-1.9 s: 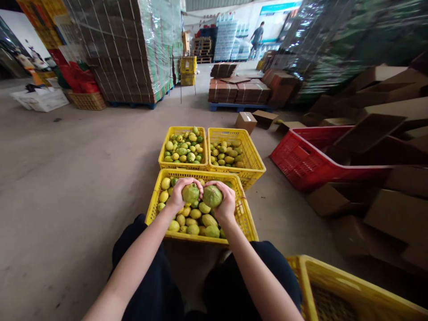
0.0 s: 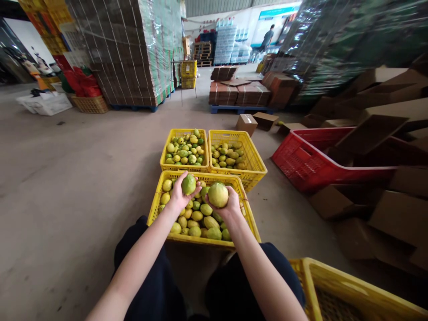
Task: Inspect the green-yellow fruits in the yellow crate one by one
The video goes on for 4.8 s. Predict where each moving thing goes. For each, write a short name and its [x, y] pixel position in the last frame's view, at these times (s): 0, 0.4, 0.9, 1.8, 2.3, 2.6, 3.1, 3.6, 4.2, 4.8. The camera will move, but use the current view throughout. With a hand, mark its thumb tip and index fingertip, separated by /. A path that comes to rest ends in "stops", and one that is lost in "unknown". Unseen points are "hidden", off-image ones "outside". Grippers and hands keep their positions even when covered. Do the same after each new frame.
small green-yellow lemon: [189, 185] [187, 185] [188, 187] [185, 184] [186, 184] [186, 181] [185, 178] [189, 175] stops
large green-yellow lemon: [218, 195] [218, 192] [220, 190] [212, 191] [214, 189] [214, 188] [213, 188] [214, 185] [205, 188] [206, 186]
left hand: [186, 172]/[191, 175] [185, 173]/[190, 176] [186, 175]/[188, 172] [180, 179]/[183, 175] [180, 178]/[186, 177] [181, 175]/[185, 175] [189, 172]/[181, 171] [197, 178]/[186, 169] [197, 177]/[188, 168] [199, 176]/[191, 168]
right hand: [222, 187]/[220, 186] [223, 181]/[220, 182] [224, 182]/[218, 179] [217, 182]/[214, 182] [218, 180]/[216, 181] [216, 179]/[218, 181] [210, 182]/[216, 182] [211, 179]/[213, 179] [200, 186]/[202, 180] [199, 192]/[208, 179]

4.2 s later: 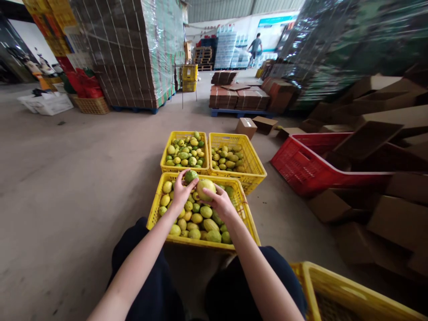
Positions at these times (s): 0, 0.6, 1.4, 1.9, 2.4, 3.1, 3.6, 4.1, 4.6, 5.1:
small green-yellow lemon: [191, 177] [192, 176] [200, 182] [199, 182] [198, 184] [194, 183] [193, 184] [191, 182] stops
large green-yellow lemon: [206, 190] [207, 188] [219, 183] [219, 183] [215, 186] [214, 187] [213, 190] [215, 191] stops
left hand: [198, 178]/[189, 170] [200, 178]/[192, 169] [209, 189]/[203, 175] [209, 190]/[203, 175] [196, 172]/[201, 178] [189, 173]/[198, 178] [190, 172]/[196, 179] [189, 170]/[193, 175] [183, 167]/[194, 174] [183, 171]/[194, 172]
right hand: [201, 188]/[203, 182] [199, 194]/[209, 181] [209, 189]/[223, 176] [210, 191]/[223, 177] [214, 179]/[213, 179] [219, 178]/[209, 184] [213, 182]/[212, 183] [219, 178]/[216, 182] stops

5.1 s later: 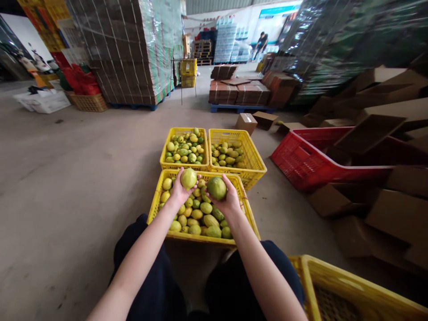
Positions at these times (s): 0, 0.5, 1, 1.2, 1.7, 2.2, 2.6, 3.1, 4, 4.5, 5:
small green-yellow lemon: [189, 178] [188, 185] [191, 192] [192, 193] [186, 181] [185, 179] [187, 183] [187, 182] [187, 182] [184, 184] [187, 181]
large green-yellow lemon: [217, 188] [220, 188] [217, 195] [216, 198] [212, 190] [215, 190] [211, 191] [213, 188] [214, 193] [210, 188] [211, 188]
left hand: [183, 167]/[193, 168] [187, 170]/[191, 173] [195, 177]/[195, 188] [196, 179]/[198, 191] [183, 169]/[188, 171] [181, 169]/[187, 169] [183, 172]/[188, 171] [185, 170]/[186, 171] [186, 170]/[191, 172] [181, 176]/[187, 173] [182, 175]/[190, 174]
right hand: [219, 175]/[214, 178] [223, 173]/[217, 177] [218, 178]/[210, 185] [216, 182]/[208, 189] [214, 176]/[212, 180] [217, 177]/[217, 180] [213, 179]/[212, 181] [214, 176]/[215, 180] [213, 180]/[209, 182] stops

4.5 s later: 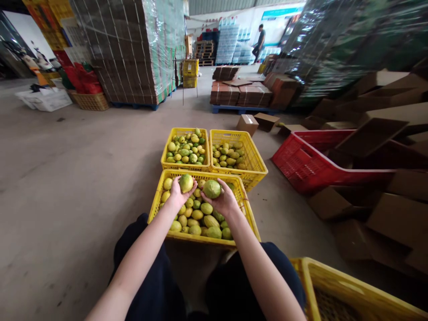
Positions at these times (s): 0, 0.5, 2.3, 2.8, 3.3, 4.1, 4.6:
small green-yellow lemon: [186, 184] [189, 181] [202, 202] hidden hidden hidden hidden
large green-yellow lemon: [212, 189] [213, 188] hidden [242, 189] [242, 188] [227, 175] hidden
left hand: [183, 176]/[189, 173] [183, 175]/[192, 175] [203, 192]/[207, 195] unknown

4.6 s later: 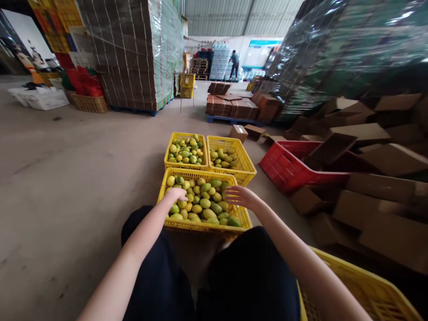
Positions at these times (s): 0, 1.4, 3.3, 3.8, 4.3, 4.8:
large wrinkled yellow lemon: hidden hidden [224, 186] [236, 189] [239, 181] [223, 180]
round yellow lemon with green streaks: hidden hidden hidden hidden [191, 194] [197, 178]
left hand: [189, 203]/[185, 198] [184, 209]/[184, 206] [177, 208]/[175, 207] [187, 206]/[185, 197] [191, 191]/[188, 187] [192, 172]/[200, 171]
right hand: [231, 188]/[226, 188] [225, 217]/[226, 216] [231, 177]/[222, 177] [244, 179]/[236, 180] [245, 173]/[240, 175] [223, 180]/[224, 175]

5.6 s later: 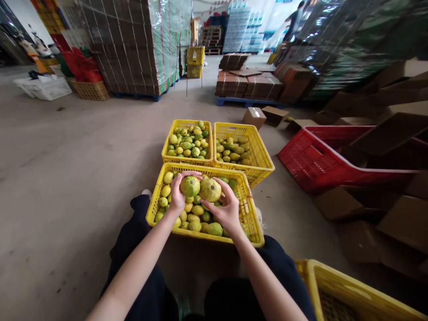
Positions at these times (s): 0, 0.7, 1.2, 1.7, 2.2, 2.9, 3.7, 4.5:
large wrinkled yellow lemon: [210, 190] [212, 195] [212, 194] [218, 195] [224, 197] [222, 197] [216, 202] [216, 195]
round yellow lemon with green streaks: [190, 186] [193, 189] [193, 188] [191, 187] [187, 189] [188, 188] [179, 185] [181, 182]
left hand: [178, 173]/[198, 177] [190, 175]/[199, 188] [189, 177]/[194, 176] [187, 177]/[195, 173] [187, 176]/[188, 176] [186, 177]/[186, 174] [175, 175]/[176, 172] [179, 180]/[185, 174]
right hand: [201, 201]/[211, 179] [211, 188]/[214, 187] [213, 183]/[210, 186] unknown

